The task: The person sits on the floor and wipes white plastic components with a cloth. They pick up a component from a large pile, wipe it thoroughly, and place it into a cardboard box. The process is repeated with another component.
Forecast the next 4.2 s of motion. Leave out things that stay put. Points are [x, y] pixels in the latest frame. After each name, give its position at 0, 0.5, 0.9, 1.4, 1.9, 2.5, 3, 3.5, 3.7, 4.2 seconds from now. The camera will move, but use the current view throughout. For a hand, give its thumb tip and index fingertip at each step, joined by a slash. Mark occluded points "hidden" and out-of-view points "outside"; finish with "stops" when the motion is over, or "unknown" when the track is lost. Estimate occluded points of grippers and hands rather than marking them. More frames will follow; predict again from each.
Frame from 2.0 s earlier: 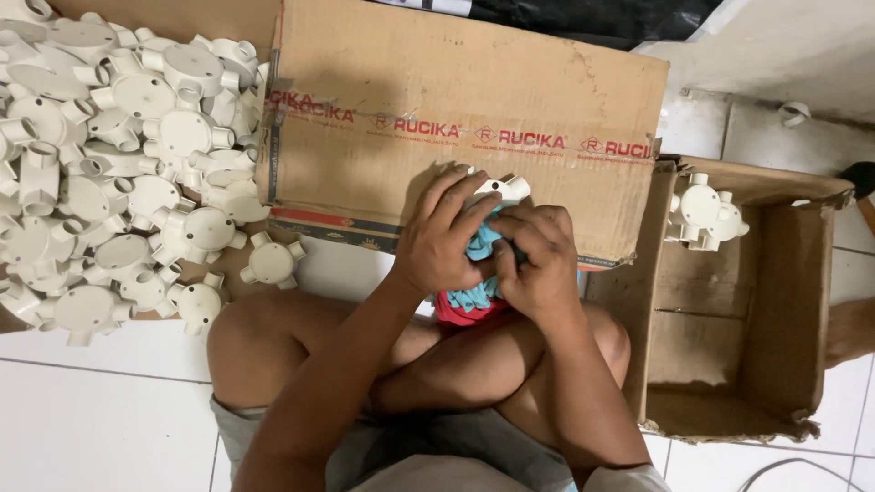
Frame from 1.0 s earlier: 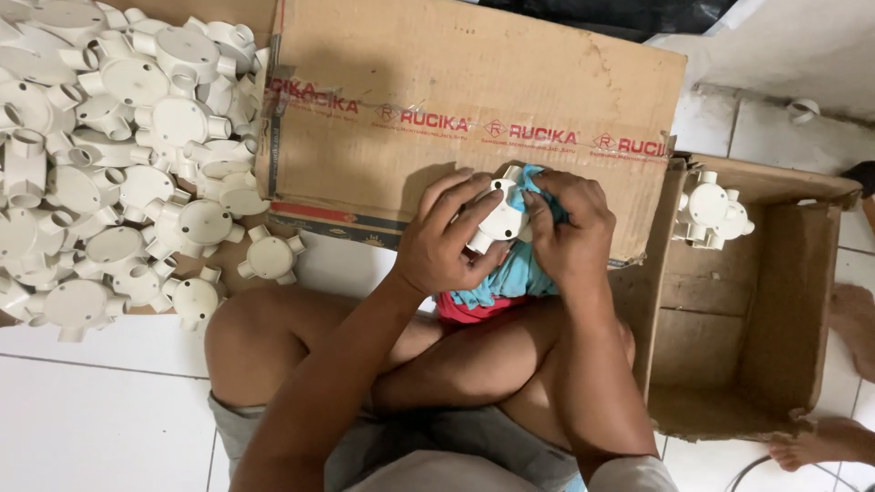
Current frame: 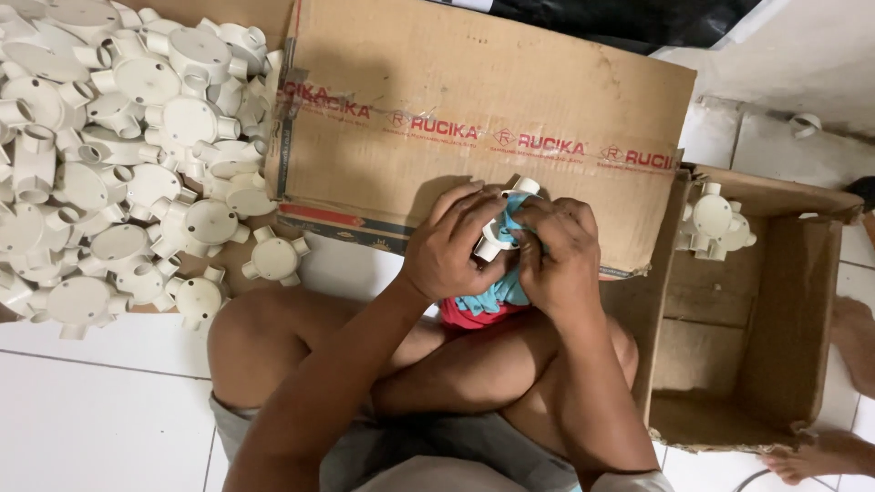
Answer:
light blue cloth: [503, 267] [499, 268] [499, 265] [499, 273] [511, 281] [520, 285] [509, 280] [522, 277] stops
left hand: [507, 240]/[505, 200] [488, 241]/[504, 199] [517, 241]/[506, 201] [515, 241]/[506, 204] [513, 244]/[509, 206] [530, 279]/[528, 224] [524, 267]/[520, 218] [529, 279]/[526, 224] [529, 277]/[523, 225] [528, 273]/[520, 217]
right hand: [521, 225]/[515, 220] [513, 220]/[508, 216] [529, 236]/[522, 228] [522, 231]/[518, 226] [533, 260]/[531, 255] [541, 257]/[534, 252] [519, 252]/[513, 248] [536, 229]/[532, 213] [527, 246]/[526, 232] [533, 232]/[528, 218]

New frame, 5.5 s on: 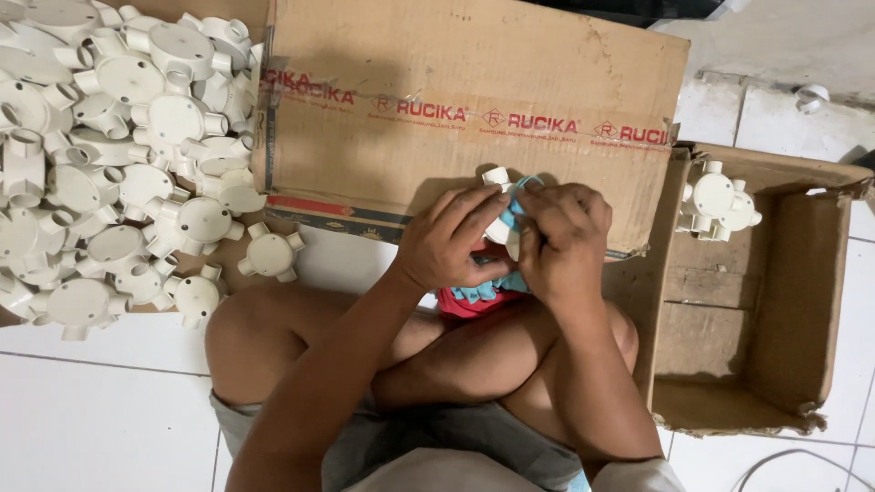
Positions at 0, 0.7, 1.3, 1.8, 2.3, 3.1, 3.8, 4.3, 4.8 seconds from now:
white plastic three-way junction box: [502, 213] [505, 210] [510, 217] [513, 213] [524, 208] stops
light blue cloth: [503, 265] [497, 255] [517, 259] [511, 268] [526, 269] [530, 267] [526, 267] [509, 269] [500, 271]
left hand: [522, 255]/[507, 198] [517, 237]/[509, 187] [516, 238]/[516, 190] [526, 244]/[512, 190] [527, 259]/[519, 198] [530, 251]/[525, 199] [525, 247]/[522, 201] [516, 242]/[517, 201] [514, 238]/[515, 196]
right hand: [525, 212]/[515, 196] [498, 240]/[505, 212] [531, 212]/[531, 193] [532, 256]/[518, 242] [558, 222]/[549, 206] [575, 215]/[569, 203] [550, 216]/[554, 201] [522, 235]/[524, 228] [505, 246]/[505, 237]

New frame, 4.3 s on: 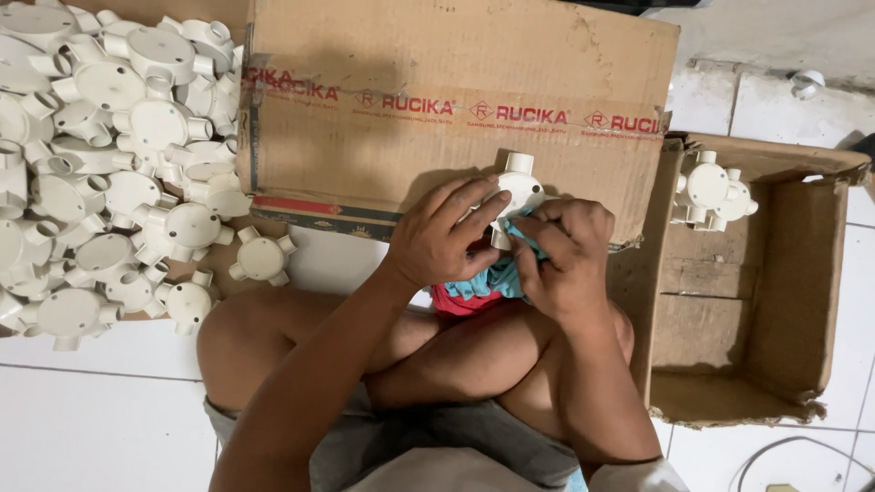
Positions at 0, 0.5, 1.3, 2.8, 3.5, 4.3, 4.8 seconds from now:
light blue cloth: [500, 267] [491, 269] [482, 275] [520, 267] [547, 245] [524, 265] [512, 272]
right hand: [512, 232]/[514, 225] [495, 243]/[495, 235] [495, 214]/[490, 208] [530, 211]/[537, 195] [571, 213]/[575, 207] [540, 256]/[526, 235] [522, 254]/[510, 231]

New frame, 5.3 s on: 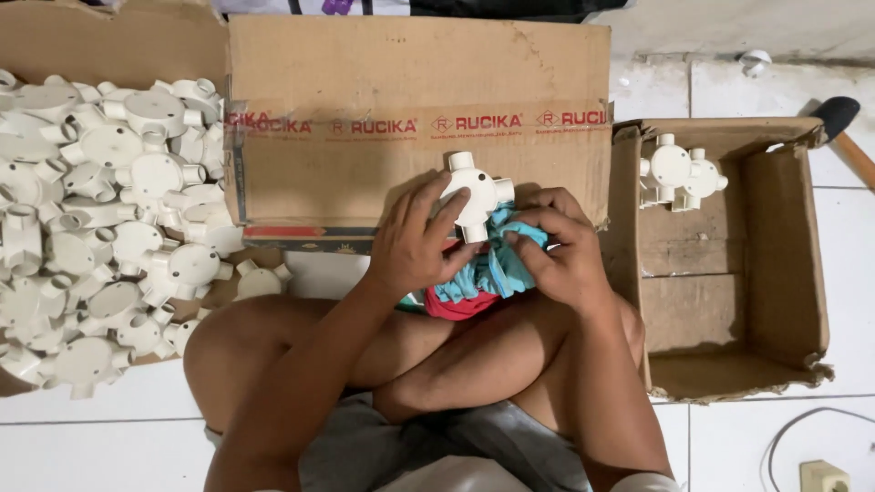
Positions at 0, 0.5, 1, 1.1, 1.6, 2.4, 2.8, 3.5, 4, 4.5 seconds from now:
white plastic three-way junction box: [469, 195] [458, 168] [450, 164] [448, 166] [451, 170] [445, 169] [443, 168] [442, 166] [444, 164] [441, 173]
light blue cloth: [498, 261] [523, 217] [481, 231] [477, 235] [485, 240] [468, 239] [469, 238] [471, 238] [468, 233] [476, 229]
left hand: [479, 236]/[470, 188] [466, 212]/[461, 163] [459, 208]/[453, 153] [458, 211]/[450, 156] [459, 216]/[453, 166] [459, 204]/[448, 167] [454, 204]/[445, 165] [459, 202]/[444, 166] [456, 199]/[444, 164] [450, 202]/[446, 172]
right hand: [509, 234]/[509, 226] [541, 141]/[549, 132] [479, 195]/[472, 180] [477, 195]/[473, 185] [501, 203]/[493, 192] [477, 213]/[467, 203] [476, 206]/[469, 198] [478, 191]/[474, 184] [473, 201]/[466, 191] [479, 193]/[486, 168]

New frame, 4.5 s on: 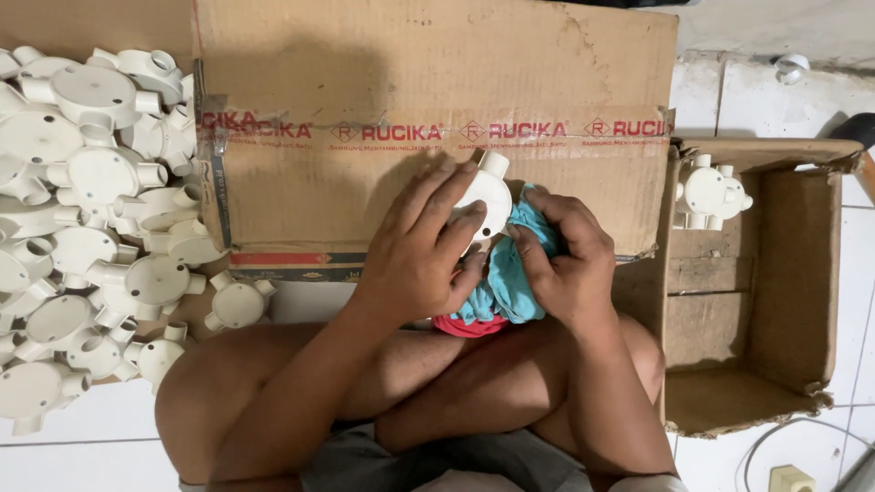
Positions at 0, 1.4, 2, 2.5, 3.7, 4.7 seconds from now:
left hand: [488, 240]/[484, 202] [485, 257]/[486, 223] [488, 249]/[489, 219] [492, 247]/[488, 212] [489, 250]/[483, 206] [488, 246]/[481, 206]
right hand: [516, 223]/[528, 196] [554, 222]/[552, 208] [534, 226]/[532, 220] [523, 225]/[519, 223] [506, 232]/[497, 234] [510, 230]/[507, 228]

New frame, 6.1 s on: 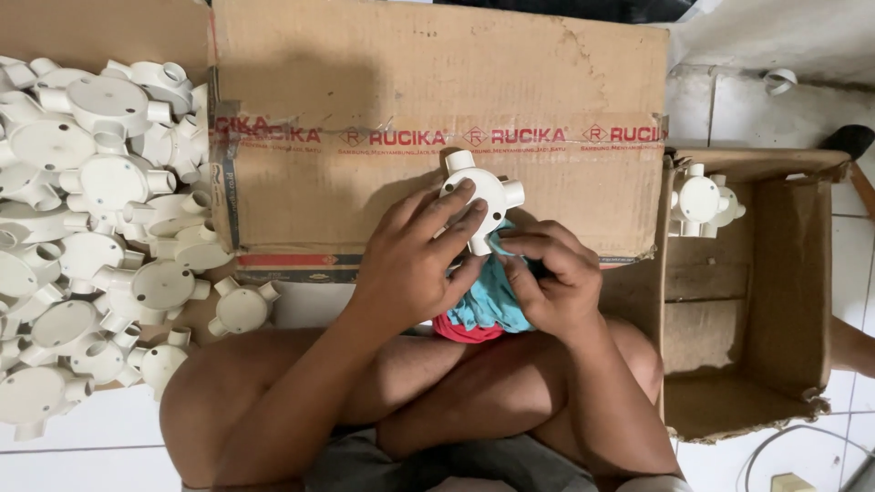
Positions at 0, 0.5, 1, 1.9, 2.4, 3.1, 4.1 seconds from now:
right hand: [501, 250]/[502, 242] [517, 260]/[503, 251] [513, 260]/[498, 257] [508, 244]/[506, 229] [516, 253]/[507, 241] [540, 238]/[533, 231] [526, 248]/[512, 254]

